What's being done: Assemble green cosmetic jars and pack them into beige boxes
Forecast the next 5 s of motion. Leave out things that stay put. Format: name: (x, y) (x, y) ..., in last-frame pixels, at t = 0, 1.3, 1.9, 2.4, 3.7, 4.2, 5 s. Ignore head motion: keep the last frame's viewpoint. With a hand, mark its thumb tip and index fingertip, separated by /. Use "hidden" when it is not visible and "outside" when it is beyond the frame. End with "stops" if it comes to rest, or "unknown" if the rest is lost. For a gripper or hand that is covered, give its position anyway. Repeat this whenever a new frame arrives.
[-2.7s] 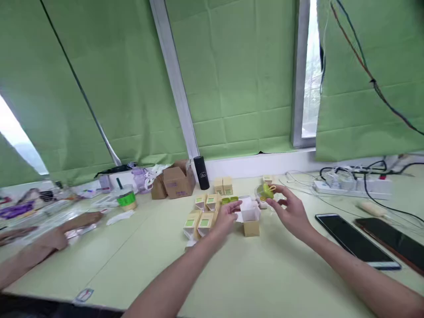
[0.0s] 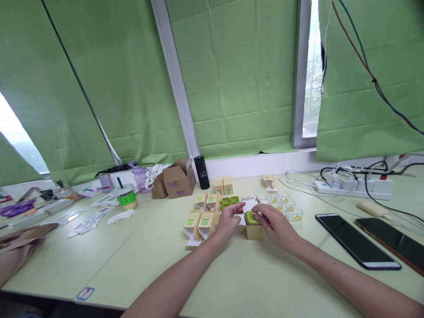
left hand: (240, 221)/(246, 203) (240, 221)/(247, 204) (236, 217)/(244, 206) (243, 216)/(245, 206) (249, 217)/(243, 206) stops
right hand: (257, 214)/(252, 216) (258, 214)/(253, 217) (264, 213)/(259, 206) (262, 213)/(260, 207) (261, 215)/(260, 206) (254, 212)/(257, 208) (252, 216)/(255, 208)

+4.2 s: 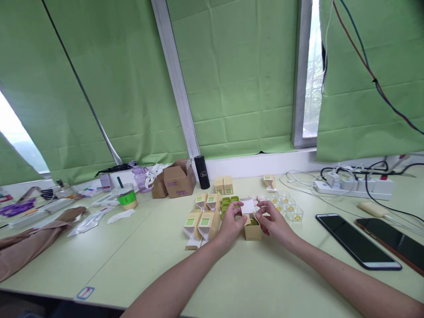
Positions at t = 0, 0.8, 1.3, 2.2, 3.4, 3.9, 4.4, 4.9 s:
left hand: (250, 217)/(243, 206) (251, 216)/(242, 207) (251, 217)/(245, 213) (245, 214)/(246, 212) (249, 218)/(249, 212) (250, 221)/(251, 213) (248, 216)/(247, 210) (242, 213)/(244, 209)
right hand: (254, 212)/(258, 208) (252, 216)/(256, 208) (254, 216)/(255, 208) (258, 217)/(256, 214) (262, 227)/(258, 225) (261, 226)/(259, 228) (266, 218)/(260, 213) (265, 221)/(258, 211)

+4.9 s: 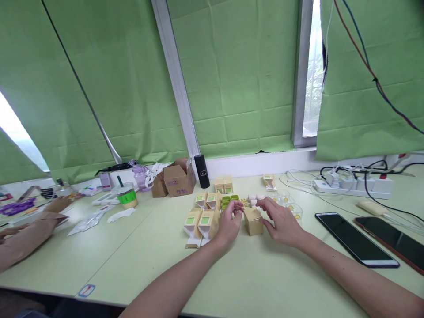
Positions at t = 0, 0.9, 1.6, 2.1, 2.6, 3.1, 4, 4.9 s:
small beige box: (253, 221) (254, 218) (246, 183) (242, 183) (239, 184) (239, 182) stops
left hand: (242, 211)/(243, 207) (253, 220)/(252, 204) (243, 188)/(248, 174) (245, 187)/(246, 179) (247, 192)/(247, 182) (252, 195)/(246, 184) (251, 192)/(242, 179) (252, 184)/(246, 173)
right hand: (265, 219)/(257, 209) (269, 224)/(267, 226) stops

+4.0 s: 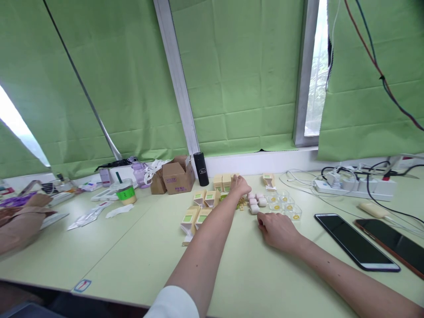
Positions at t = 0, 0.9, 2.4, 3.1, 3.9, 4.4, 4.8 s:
green square jar base: hidden hidden (225, 215) (241, 217) (247, 209) stops
left hand: (249, 192)/(241, 178) (250, 183)/(244, 172) (216, 219)/(221, 224) (232, 225)/(238, 228) (240, 219)/(241, 204) (240, 218)/(243, 206) (238, 216)/(242, 204)
right hand: (264, 224)/(263, 226) (265, 225)/(264, 226) (257, 225)/(257, 223) (250, 226)/(247, 211) (254, 216)/(253, 203) (256, 216)/(254, 202) (255, 217)/(253, 205)

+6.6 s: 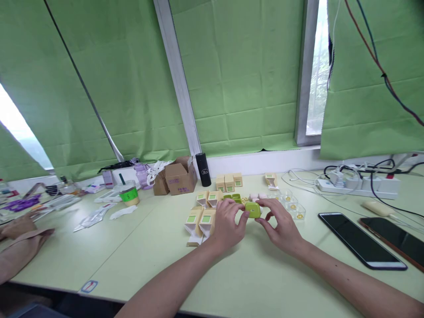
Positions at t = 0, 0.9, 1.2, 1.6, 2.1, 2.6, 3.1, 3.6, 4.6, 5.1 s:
green square jar base: (252, 209) (253, 211) (253, 213) (241, 203) (238, 201) (238, 200) (241, 201) (244, 201) (246, 206) (249, 209)
left hand: (248, 211)/(246, 212) (242, 214)/(250, 202) (243, 218)/(259, 210) (242, 211)/(243, 197) (241, 208)/(235, 194) (242, 209)/(235, 194) (243, 211)/(237, 196) (248, 210)/(242, 196) (248, 215)/(243, 200) (250, 217)/(248, 202)
right hand: (259, 217)/(255, 203) (258, 217)/(255, 205) (257, 218)/(253, 207) (258, 217)/(250, 207) (251, 224)/(244, 215) (251, 217)/(245, 215) (258, 206)/(253, 202) (262, 197)/(260, 201) (258, 205)/(257, 201) (257, 209)/(255, 206)

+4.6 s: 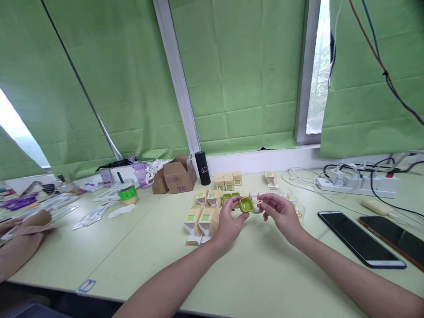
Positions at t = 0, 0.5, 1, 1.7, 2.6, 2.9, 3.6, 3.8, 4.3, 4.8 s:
green square jar base: (246, 205) (249, 208) stops
small gold ring pin: (258, 202) (256, 206) (254, 210) hidden hidden hidden hidden hidden (246, 204) (245, 207)
left hand: (248, 214)/(243, 199) (250, 216)/(248, 201) (250, 220)/(252, 203) (251, 221)/(254, 204) (253, 222)/(254, 204) (253, 222)/(254, 204) (250, 217)/(249, 200) (252, 219)/(250, 201) (246, 210)/(247, 208) (246, 210)/(247, 214)
right hand: (259, 203)/(258, 200) (258, 208)/(255, 205) (259, 210)/(253, 210) (261, 209)/(255, 212) (260, 213)/(254, 211) (260, 212)/(254, 213) (259, 217)/(251, 200) (258, 217)/(249, 201) (261, 214)/(253, 200) (259, 216)/(252, 204)

